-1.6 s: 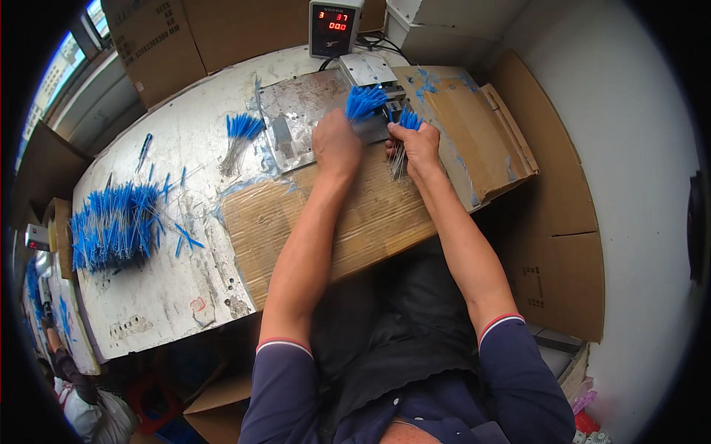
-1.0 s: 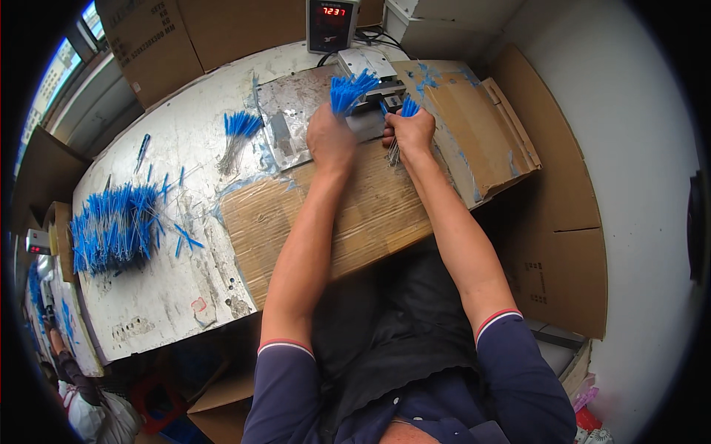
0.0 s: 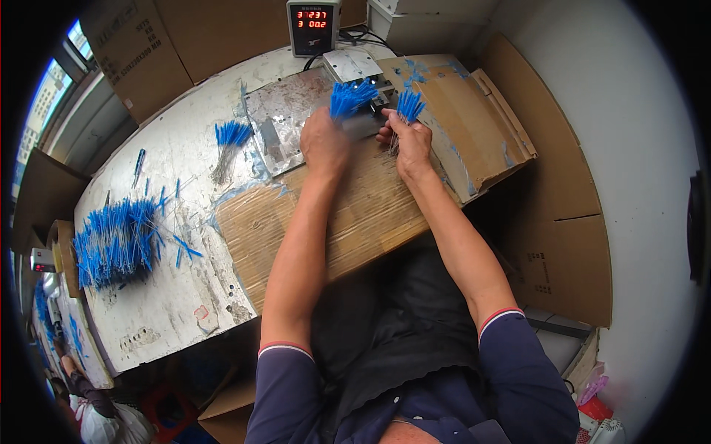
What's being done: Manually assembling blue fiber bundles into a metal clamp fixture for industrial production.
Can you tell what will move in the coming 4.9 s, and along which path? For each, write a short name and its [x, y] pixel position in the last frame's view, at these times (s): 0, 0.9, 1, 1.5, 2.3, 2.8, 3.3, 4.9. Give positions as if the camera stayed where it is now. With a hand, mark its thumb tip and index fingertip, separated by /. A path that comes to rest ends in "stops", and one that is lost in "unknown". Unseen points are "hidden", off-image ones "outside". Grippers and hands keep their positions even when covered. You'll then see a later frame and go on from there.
large bundle of blue-tipped wire brushes: [348, 104] [335, 98] [328, 96] [323, 96] [333, 97] [345, 102] [350, 105] [354, 107]
small bundle of blue-tipped wire brushes: [405, 117] [387, 126] [375, 135] [391, 115] [392, 112] [395, 121] [397, 123] [396, 127]
right hand: [395, 114]/[389, 113] [372, 129]/[383, 130] [362, 138]/[378, 137] [378, 123]/[385, 130] [379, 116]/[380, 118] [385, 119]/[387, 121] [382, 124]/[388, 124] [379, 123]/[387, 122]

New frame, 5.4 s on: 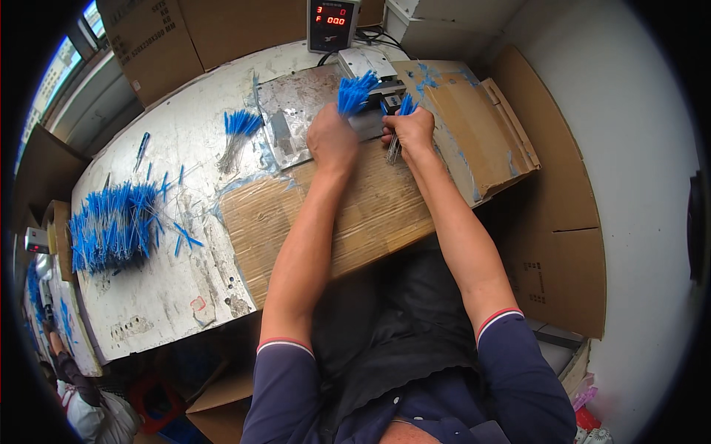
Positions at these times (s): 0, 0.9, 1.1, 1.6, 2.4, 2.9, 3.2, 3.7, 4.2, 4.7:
large bundle of blue-tipped wire brushes: [352, 98] [362, 103] [359, 104] [355, 99] [343, 95] [355, 99] [358, 100] [366, 106] [350, 97] [348, 96]
right hand: [384, 118]/[394, 116] [399, 114]/[394, 116] [397, 120]/[393, 121] [393, 124]/[398, 122] [383, 120]/[391, 118] [395, 114]/[394, 117] [397, 118]/[392, 115] [390, 123]/[394, 123] [388, 120]/[396, 117] [390, 114]/[395, 115]

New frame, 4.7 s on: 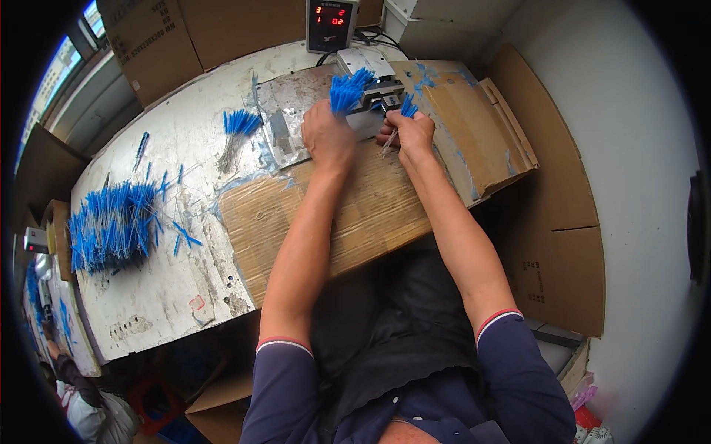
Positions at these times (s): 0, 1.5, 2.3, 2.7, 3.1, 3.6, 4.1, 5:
large bundle of blue-tipped wire brushes: [347, 95] [352, 98] [347, 95] [361, 101] [365, 106] [351, 96] [352, 92] [341, 92]
small bundle of blue-tipped wire brushes: [404, 117] [400, 121] [400, 118] [400, 123] [402, 130] [387, 133] [391, 135] [405, 127]
left hand: [338, 111]/[335, 107] [339, 116]/[338, 111] [337, 112]/[334, 107] [344, 117]/[343, 111] [345, 122]/[345, 110] [356, 111]/[352, 105] [351, 110]/[346, 97] [342, 108]/[336, 100]
right hand: [389, 113]/[393, 114] [386, 120]/[390, 117] [386, 111]/[389, 112] [388, 118]/[388, 117] [384, 124]/[387, 123] [371, 132]/[373, 133] [377, 132]/[376, 133] [388, 122]/[394, 120]

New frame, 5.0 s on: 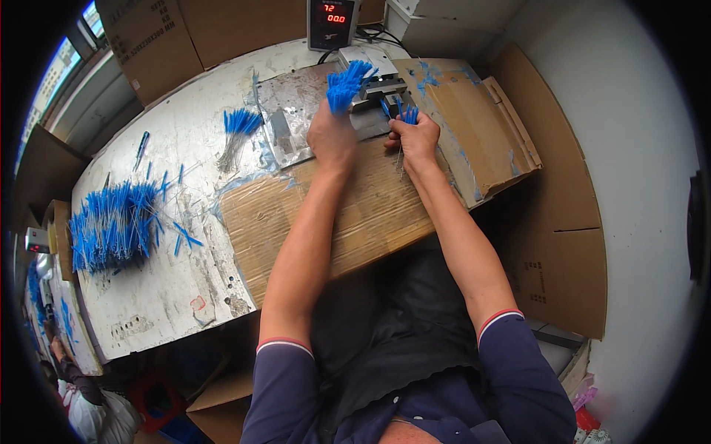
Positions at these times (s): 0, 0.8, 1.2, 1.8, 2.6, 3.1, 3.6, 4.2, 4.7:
large bundle of blue-tipped wire brushes: [342, 91] [366, 100] [368, 103] [354, 95] [358, 96] [365, 101] [367, 102] [349, 93] [335, 90]
small bundle of blue-tipped wire brushes: [408, 127] [407, 133] [405, 132] [401, 126] [387, 144] [391, 145] [391, 145] hidden hidden
single blue-tipped wire brush: hidden hidden hidden hidden hidden hidden [402, 139] [403, 130] [385, 110]
left hand: [343, 107]/[337, 98] [351, 117]/[349, 109] [348, 121]/[350, 115] [345, 114]/[341, 109] [345, 114]/[343, 108] [349, 119]/[349, 109] [351, 120]/[349, 110] [344, 111]/[338, 110] [340, 111]/[333, 103]
right hand: [391, 121]/[396, 119] [393, 120]/[395, 122] [392, 121]/[396, 120] [389, 119]/[390, 115] [386, 111]/[390, 110] [406, 128]/[415, 126] [395, 149]/[403, 150] [406, 139]/[406, 144] [386, 118]/[387, 121]

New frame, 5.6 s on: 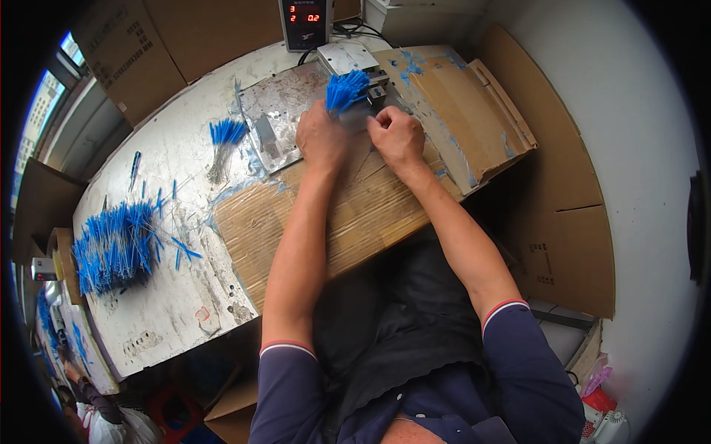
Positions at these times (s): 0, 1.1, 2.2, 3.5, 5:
large bundle of blue-tipped wire brushes: [343, 94] [344, 94] [317, 89] [353, 100] [344, 96]
single blue-tipped wire brush: hidden [376, 144] [371, 103] hidden hidden
left hand: [334, 113]/[327, 107] [334, 112]/[329, 106] [313, 109]/[309, 103] [336, 119]/[335, 111] [331, 115]/[328, 109]
right hand: [372, 120]/[380, 122] [376, 151]/[386, 145] [373, 111]/[376, 116] [384, 142]/[389, 143] [378, 132]/[387, 134]

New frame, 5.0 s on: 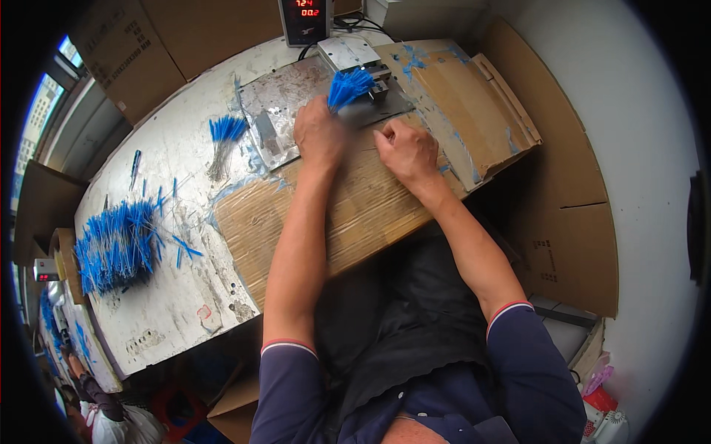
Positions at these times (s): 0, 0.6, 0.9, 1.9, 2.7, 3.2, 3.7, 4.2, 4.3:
large bundle of blue-tipped wire brushes: [345, 91] [351, 94] [348, 93] [347, 94] [310, 86] [316, 85] [343, 89] [347, 96] [349, 99]
single blue-tipped wire brush: hidden [406, 141] [406, 141] [382, 144] [381, 110] [374, 99] [376, 94] hidden hidden
left hand: [332, 110]/[329, 105] [335, 111]/[333, 102] [332, 113]/[330, 103] [328, 112]/[329, 105] [316, 106]/[309, 101] [315, 106]/[312, 98] [331, 109]/[325, 103] [327, 118]/[328, 105] [331, 118]/[331, 106]
right hand: [380, 127]/[389, 129] [392, 144]/[404, 146] [379, 151]/[393, 152] [391, 149]/[397, 150] [389, 118]/[389, 121] [379, 107]/[380, 108] [380, 97]/[384, 108] [403, 92]/[387, 103] [406, 90]/[389, 101]

